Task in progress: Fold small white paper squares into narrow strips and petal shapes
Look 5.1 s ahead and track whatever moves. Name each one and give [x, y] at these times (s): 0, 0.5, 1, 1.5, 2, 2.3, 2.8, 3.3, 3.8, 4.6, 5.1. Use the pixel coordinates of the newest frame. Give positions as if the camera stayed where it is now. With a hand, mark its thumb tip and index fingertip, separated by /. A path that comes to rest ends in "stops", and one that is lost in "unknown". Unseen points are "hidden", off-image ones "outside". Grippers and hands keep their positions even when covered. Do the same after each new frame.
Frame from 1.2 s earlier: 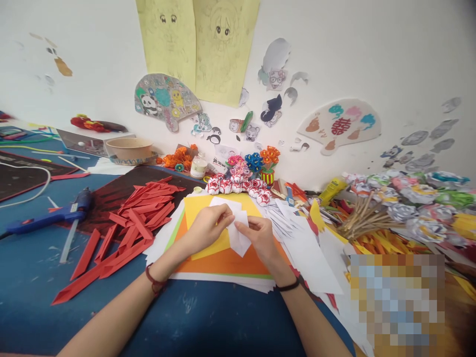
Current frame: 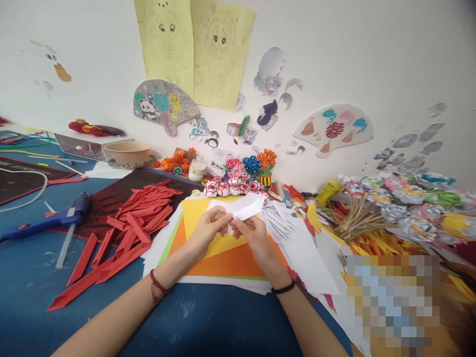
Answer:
small white folded paper: [246, 210] [240, 210] [241, 210] [243, 212] [240, 210] [241, 209] [242, 210] [243, 210] [241, 210] [241, 219] [237, 233]
left hand: [234, 214]/[229, 219] [239, 225]/[232, 233] [239, 227]/[230, 232] [225, 224]/[241, 228] [233, 217]/[235, 218] [233, 216]/[231, 207] [233, 217]/[230, 221] [233, 217]/[230, 221] [232, 214]/[232, 223] [231, 224]/[225, 234] [227, 229]/[226, 230]
right hand: [236, 218]/[233, 220] [241, 219]/[242, 229] [241, 218]/[242, 230] [245, 221]/[251, 232] [240, 220]/[238, 225] [239, 221]/[237, 219] [238, 221]/[236, 221] [238, 220]/[236, 222] [240, 220]/[238, 222] [247, 215]/[243, 215] [243, 228]/[246, 227]

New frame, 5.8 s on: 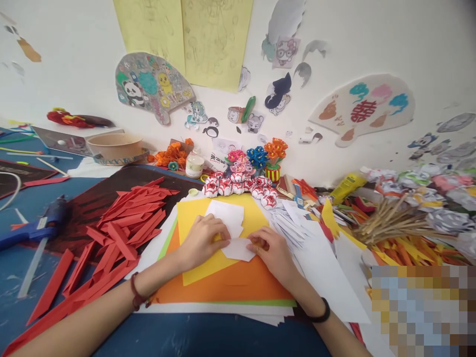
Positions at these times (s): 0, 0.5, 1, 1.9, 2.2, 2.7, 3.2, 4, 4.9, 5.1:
small white folded paper: [239, 249] [239, 248] [239, 249] [239, 252] [239, 251] [238, 252] [239, 252] [235, 254] [237, 266] [241, 259]
left hand: [231, 241]/[227, 242] [229, 237]/[231, 240] [229, 238]/[233, 244] [230, 250]/[231, 249] [230, 250]/[230, 249] [230, 250]/[228, 251] [222, 249]/[231, 250] [227, 246]/[230, 242] [236, 251]/[229, 255] [240, 237]/[239, 240]
right hand: [248, 243]/[248, 242] [251, 243]/[249, 245] [253, 243]/[247, 246] [249, 248]/[245, 250] [249, 249]/[245, 251] [248, 250]/[245, 256] [263, 254]/[245, 251] [243, 249]/[242, 247] [240, 260]/[243, 264] [246, 254]/[242, 256]

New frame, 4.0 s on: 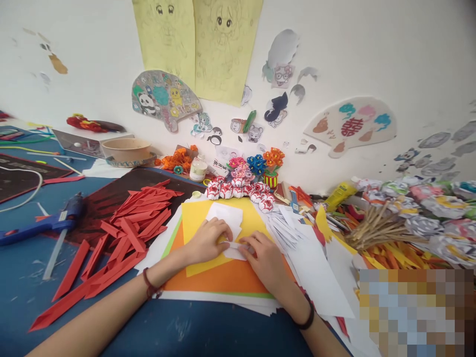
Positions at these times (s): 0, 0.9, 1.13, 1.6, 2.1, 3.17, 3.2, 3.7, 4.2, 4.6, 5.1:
small white folded paper: [234, 251] [235, 260] [239, 253] [248, 232] [238, 247] [238, 251] stops
left hand: [227, 243]/[229, 240] [235, 247]/[229, 250] [239, 233]/[238, 237] [243, 232]/[241, 241] [233, 241]/[230, 243] [232, 245]/[230, 244] [233, 244]/[230, 245] [232, 244]/[237, 244] [232, 249]/[231, 250] [232, 251]/[233, 251] [222, 248]/[223, 253]
right hand: [241, 246]/[240, 244] [238, 255]/[240, 259] [243, 248]/[240, 251] [250, 236]/[247, 240] [247, 246]/[249, 248] [245, 248]/[247, 249] [245, 248]/[248, 250] [245, 249]/[242, 248] [247, 249]/[244, 253] [247, 249]/[242, 251] [253, 254]/[243, 252]

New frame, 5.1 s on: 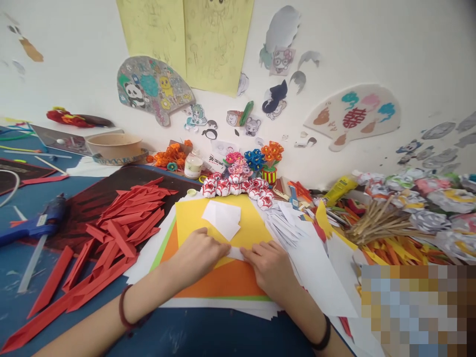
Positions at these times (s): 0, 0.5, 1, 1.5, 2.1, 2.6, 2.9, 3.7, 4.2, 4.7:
small white folded paper: [235, 254] [236, 254] [239, 257] [237, 257] [239, 253] [240, 254] [244, 258] [244, 257] [243, 249] [245, 245]
left hand: [220, 249]/[220, 255] [229, 246]/[230, 248] [227, 249]/[226, 254] [226, 253]/[222, 260] [228, 250]/[225, 256] [232, 254]/[228, 259] [238, 258]/[235, 263] [238, 256]/[234, 260] [230, 250]/[232, 254] [233, 250]/[234, 249]
right hand: [252, 255]/[241, 253] [243, 252]/[243, 254] [248, 255]/[246, 259] [250, 261]/[248, 264] [247, 256]/[249, 258] [244, 258]/[245, 258] [246, 257]/[249, 267] [260, 252]/[251, 262] [258, 248]/[252, 254] [263, 245]/[254, 245]

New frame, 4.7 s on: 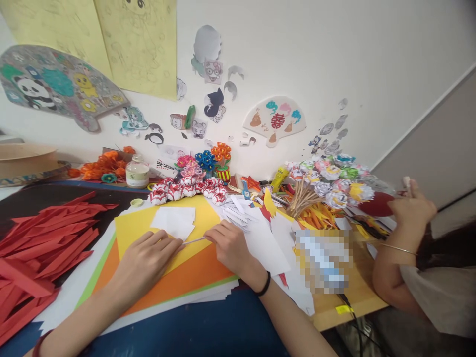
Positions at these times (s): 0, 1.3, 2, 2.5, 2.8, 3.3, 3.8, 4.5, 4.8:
small white paper square: [176, 221] [176, 221] [180, 222] [191, 227] [191, 230] [182, 228] [191, 225] [180, 244] [178, 243]
left hand: [180, 248]/[183, 248] [169, 231]/[174, 227] [168, 220]/[171, 219] [178, 227]/[182, 205] [182, 241]/[182, 208] [173, 225]/[171, 234] [178, 237]/[189, 220] [182, 225]/[185, 228] [183, 224]/[185, 228]
right hand: [212, 237]/[205, 239] [248, 211]/[249, 201] [197, 215]/[190, 219] [194, 225]/[196, 207] [194, 226]/[194, 218] [184, 232]/[186, 237] [188, 225]/[186, 235] [184, 231]/[186, 240] [186, 229]/[189, 237]

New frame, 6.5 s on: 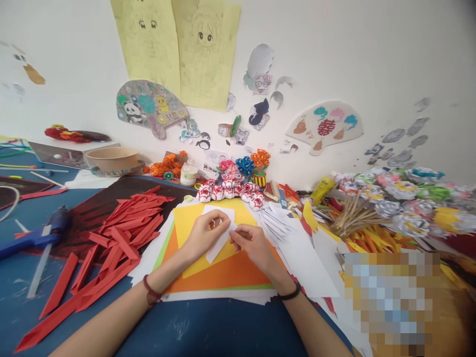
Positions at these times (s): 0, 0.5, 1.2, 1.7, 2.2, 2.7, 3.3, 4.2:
small white paper square: [220, 242] [222, 248] [229, 240] [230, 237] [238, 229] [255, 216] [233, 232] [240, 224]
left hand: [230, 221]/[229, 227] [232, 221]/[229, 229] [236, 228]/[229, 240] [233, 230]/[226, 241] [235, 231]/[224, 244] [229, 228]/[223, 239] [233, 228]/[227, 241] [237, 237]/[237, 230]
right hand: [231, 231]/[232, 242] [232, 235]/[234, 244] [240, 228]/[242, 236] [242, 226]/[242, 234] [249, 220]/[248, 227] [265, 212]/[265, 221] [243, 222]/[237, 229] [240, 226]/[234, 224]

